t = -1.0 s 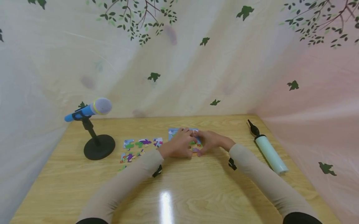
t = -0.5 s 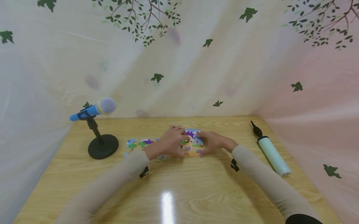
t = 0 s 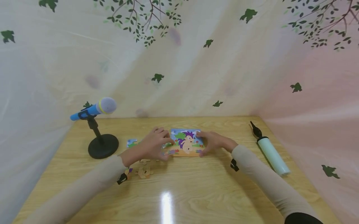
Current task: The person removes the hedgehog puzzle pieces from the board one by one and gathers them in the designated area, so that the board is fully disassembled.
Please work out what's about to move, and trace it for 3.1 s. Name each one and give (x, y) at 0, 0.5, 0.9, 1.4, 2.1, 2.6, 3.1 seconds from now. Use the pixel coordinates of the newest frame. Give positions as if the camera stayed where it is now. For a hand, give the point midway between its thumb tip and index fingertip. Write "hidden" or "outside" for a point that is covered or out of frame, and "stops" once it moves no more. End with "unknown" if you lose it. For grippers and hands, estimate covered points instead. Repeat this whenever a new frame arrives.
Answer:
orange and purple corner puzzle piece: (171, 151) (163, 162) (162, 168) (161, 172) stops
left hand: (172, 150) (165, 159) (164, 166) (163, 170) (164, 172) stops

